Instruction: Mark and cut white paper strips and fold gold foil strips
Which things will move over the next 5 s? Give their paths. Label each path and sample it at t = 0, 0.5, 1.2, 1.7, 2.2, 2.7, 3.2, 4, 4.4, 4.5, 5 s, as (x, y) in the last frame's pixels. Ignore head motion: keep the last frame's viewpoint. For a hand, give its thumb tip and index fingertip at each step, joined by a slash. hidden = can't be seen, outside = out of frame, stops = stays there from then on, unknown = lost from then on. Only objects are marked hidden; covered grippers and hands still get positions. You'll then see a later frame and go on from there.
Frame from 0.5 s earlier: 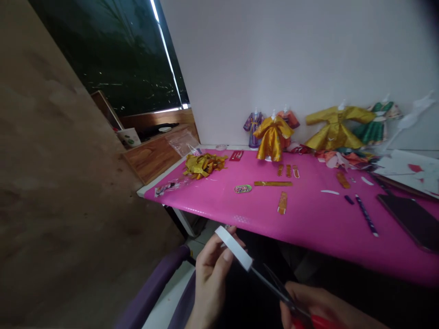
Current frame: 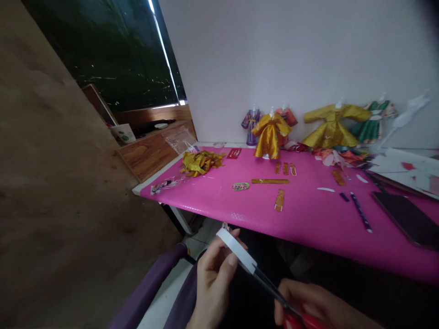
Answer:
left hand: (235, 251)/(234, 233) (239, 254)/(238, 237) (237, 257)/(237, 238) (235, 256)/(235, 236) (235, 254)/(234, 234) (239, 257)/(237, 235) stops

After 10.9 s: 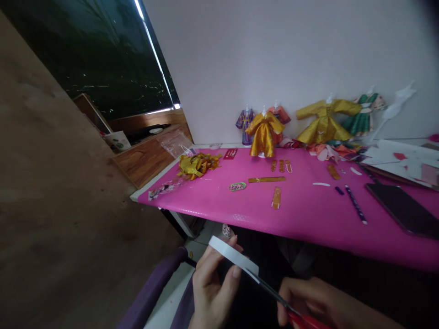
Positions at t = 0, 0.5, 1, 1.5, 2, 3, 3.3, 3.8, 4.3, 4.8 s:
red-handled scissors: hidden hidden hidden (309, 275) (327, 263) (301, 284) stops
white tape roll: (234, 257) (227, 257) (235, 258) (259, 258) (273, 262) (241, 246) (243, 247) stops
left hand: (237, 264)/(234, 242) (225, 259)/(223, 236) (236, 266)/(232, 239) (262, 289)/(251, 243) unknown

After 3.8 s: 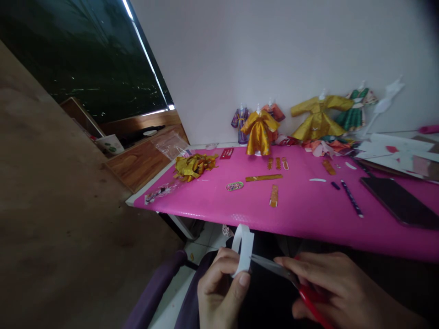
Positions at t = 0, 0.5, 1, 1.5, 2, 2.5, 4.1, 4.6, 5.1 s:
red-handled scissors: (300, 287) (300, 287) (301, 288) (302, 289) (304, 253) (311, 212) (302, 202) (307, 201) (307, 201)
white tape roll: (242, 249) (243, 250) (242, 250) (241, 250) (238, 251) (266, 262) hidden (272, 257) (279, 260)
left hand: (247, 274)/(250, 283) (247, 274)/(249, 283) (247, 274)/(250, 283) (246, 275)/(251, 282) (243, 271)/(246, 278) (257, 260)/(263, 273) unknown
right hand: (288, 300)/(274, 265) (289, 305)/(275, 266) (291, 303)/(275, 268) (301, 307)/(278, 267) (291, 254)/(290, 242) (302, 211)/(309, 207) (300, 202)/(302, 198) (283, 243)/(287, 255) (288, 261)/(295, 268)

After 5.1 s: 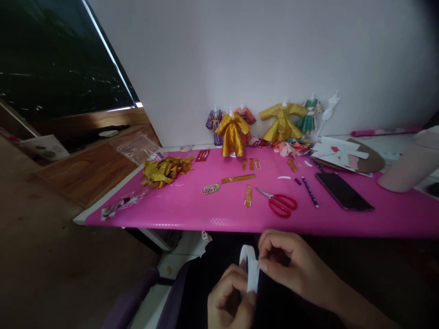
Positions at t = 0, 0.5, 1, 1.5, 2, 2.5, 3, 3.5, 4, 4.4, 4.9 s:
white tape roll: (248, 270) (246, 269) (242, 268) (234, 257) (216, 208) (214, 204) stops
wide gold foil strip: (248, 196) (248, 196) (248, 196) (248, 196) (248, 196) (248, 196) (248, 192) (260, 215) (273, 239) (274, 243) (271, 262)
thin white tape piece: hidden (258, 283) (257, 271) (265, 237) (270, 213) (273, 206) (272, 205) (281, 189) (278, 192) (279, 193) (277, 214)
left hand: (256, 290)/(258, 307) (250, 287)/(253, 304) (248, 281)/(250, 301) (236, 270)/(240, 283) (221, 218)/(226, 223) (234, 203)/(231, 199) (250, 190)/(246, 185) (260, 206)/(260, 208) (281, 260)/(275, 250) (279, 262)/(276, 263) (275, 259)/(273, 273)
right hand: (260, 264)/(266, 270) (266, 279)/(270, 289) (261, 263)/(267, 272) (272, 226)/(272, 239) (283, 205)/(278, 216) (285, 202)/(278, 209) (282, 202)/(278, 209) (276, 211)/(284, 194) (271, 220)/(282, 200) (273, 224)/(284, 201) (282, 219)/(284, 217)

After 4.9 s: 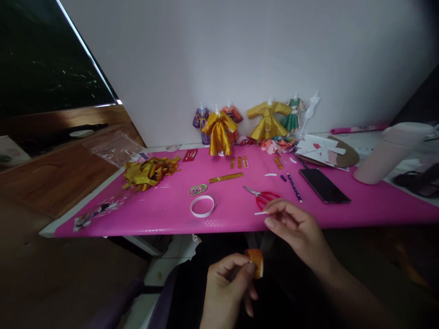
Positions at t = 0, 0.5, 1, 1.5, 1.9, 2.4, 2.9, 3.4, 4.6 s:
wide gold foil strip: (255, 263) (264, 269) (264, 271) (263, 270) (264, 271) (264, 271) (264, 272) (264, 272) (256, 264)
thin white tape piece: (261, 214) (261, 264) (258, 265) (258, 265) (258, 265) (258, 265) (258, 265) (258, 265) (250, 256)
left hand: (258, 260)/(257, 274) (265, 271)/(262, 273) (266, 270)/(264, 274) (265, 269)/(264, 275) (264, 271)/(263, 277) (265, 272)/(263, 278) (265, 272)/(264, 278) (263, 269)/(264, 276) (255, 263)/(254, 267)
right hand: (265, 219)/(268, 217) (259, 255)/(266, 257) (259, 257)/(263, 258) (259, 256)/(264, 258) (258, 257)/(263, 259) (258, 257)/(263, 258) (258, 258)/(262, 258) (258, 257)/(263, 260) (256, 238)/(262, 243)

